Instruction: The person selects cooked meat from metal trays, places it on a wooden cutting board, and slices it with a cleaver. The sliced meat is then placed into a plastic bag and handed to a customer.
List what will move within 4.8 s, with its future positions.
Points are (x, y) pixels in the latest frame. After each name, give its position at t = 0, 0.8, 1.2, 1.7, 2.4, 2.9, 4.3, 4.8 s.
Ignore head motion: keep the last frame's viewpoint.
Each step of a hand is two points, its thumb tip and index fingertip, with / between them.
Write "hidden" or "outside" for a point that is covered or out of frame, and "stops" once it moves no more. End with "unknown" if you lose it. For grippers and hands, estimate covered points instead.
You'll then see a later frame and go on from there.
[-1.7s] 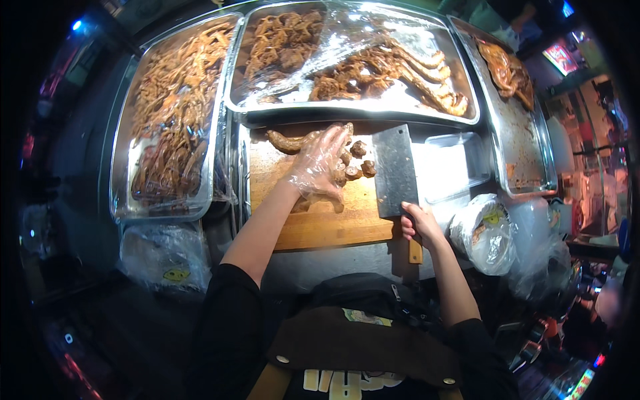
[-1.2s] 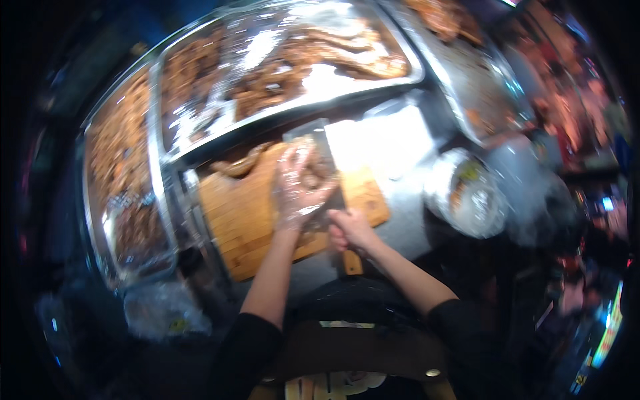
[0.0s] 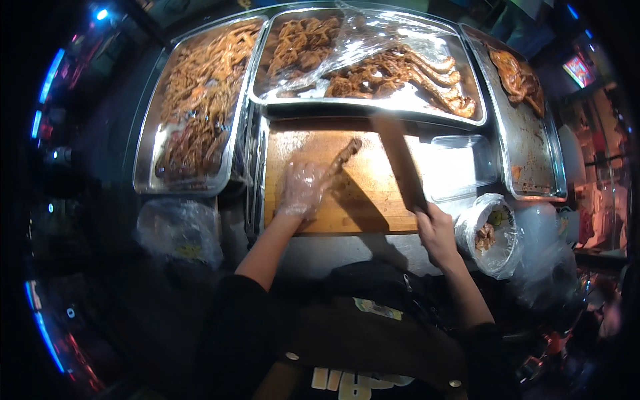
cleaver with wooden handle: (402, 168) (344, 116) (342, 135) (340, 140) (329, 115) (330, 148) (423, 188) (377, 183)
braised duck neck: (339, 162) (346, 165) (343, 168) (340, 174) (336, 174) (331, 172) (364, 174) (377, 166)
left hand: (328, 186)/(325, 169) (319, 197)/(320, 179) (325, 189)/(319, 173) (321, 192)/(321, 177) (331, 193)/(321, 180) (324, 190)/(318, 179) (346, 204)/(364, 141) (396, 184)/(392, 155)
right hand: (418, 209)/(417, 216) (379, 157)/(381, 156) (374, 163)/(379, 164) (371, 169)/(378, 172) (365, 168)/(362, 165) (357, 178)/(363, 179) (424, 213)/(426, 225) (379, 209)/(382, 222)

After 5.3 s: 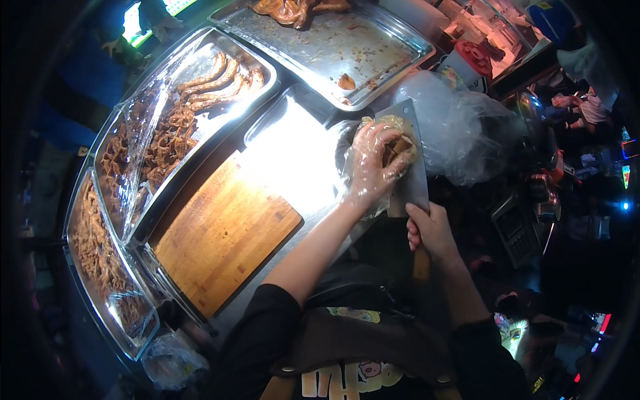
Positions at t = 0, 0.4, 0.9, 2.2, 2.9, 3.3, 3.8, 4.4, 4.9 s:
cleaver with wooden handle: (411, 168) (373, 138) (226, 197) (235, 220) stops
braised duck neck: (394, 150) (364, 167) (364, 167) (364, 167) hidden hidden hidden hidden hidden
clear plastic bag: (350, 155) (350, 155) (350, 155) (381, 157) (365, 162) (371, 168) (374, 171) (381, 163) (376, 164)
left hand: (408, 157)/(400, 132) (279, 209)/(256, 175) (239, 232)/(224, 208) (326, 113)/(322, 120) (293, 124)/(308, 112) (371, 147)/(369, 115) (401, 154)/(407, 99) (383, 167)/(398, 145) (371, 219)/(371, 209)
right hand: (408, 205)/(409, 218) (388, 197)/(393, 210) (261, 213)/(267, 208) (448, 149)/(444, 151) (447, 142)/(439, 121) (406, 136)/(409, 123) (403, 163)/(407, 119) (411, 154)/(412, 130) (401, 137)/(402, 132)

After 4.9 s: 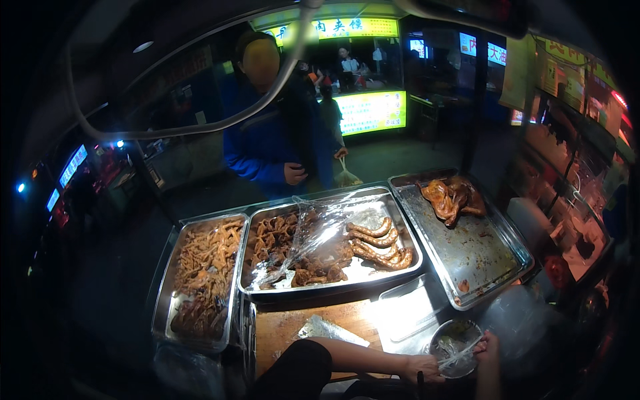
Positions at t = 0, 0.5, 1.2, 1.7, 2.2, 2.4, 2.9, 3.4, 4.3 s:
clear plastic bag: (456, 350) (465, 351) (376, 302) (382, 294) (389, 267) (356, 246) (334, 239) (323, 235) (400, 201)
left hand: (433, 385)/(436, 379) (494, 334)/(498, 320) (354, 292)/(344, 266) (358, 234)/(365, 225) (355, 210)/(355, 201) (354, 189)/(355, 193) (331, 180)/(334, 183) (325, 186)/(324, 195) (347, 363)/(355, 346)
right hand: (484, 334)/(485, 331) (476, 325)/(483, 298) (404, 261)/(394, 221) (355, 238)/(365, 190) (395, 312)/(417, 272) (438, 396)/(456, 381) (340, 231)/(368, 205) (337, 199)/(337, 194) outside

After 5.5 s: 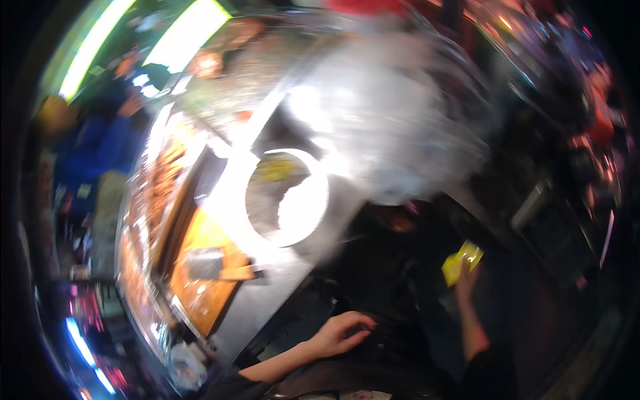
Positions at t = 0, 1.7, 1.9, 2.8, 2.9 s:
round metal bowl: (286, 197) (286, 197) (286, 197) (276, 186) (277, 187)
left hand: (366, 334)/(373, 324) (206, 317)/(203, 312) (205, 309)/(200, 301) (290, 289)/(282, 264) (301, 282)/(290, 254)
right hand: (464, 258)/(465, 253) (188, 251)/(203, 254) (233, 274)/(241, 271) (275, 231)/(275, 226) (275, 232)/(275, 227)

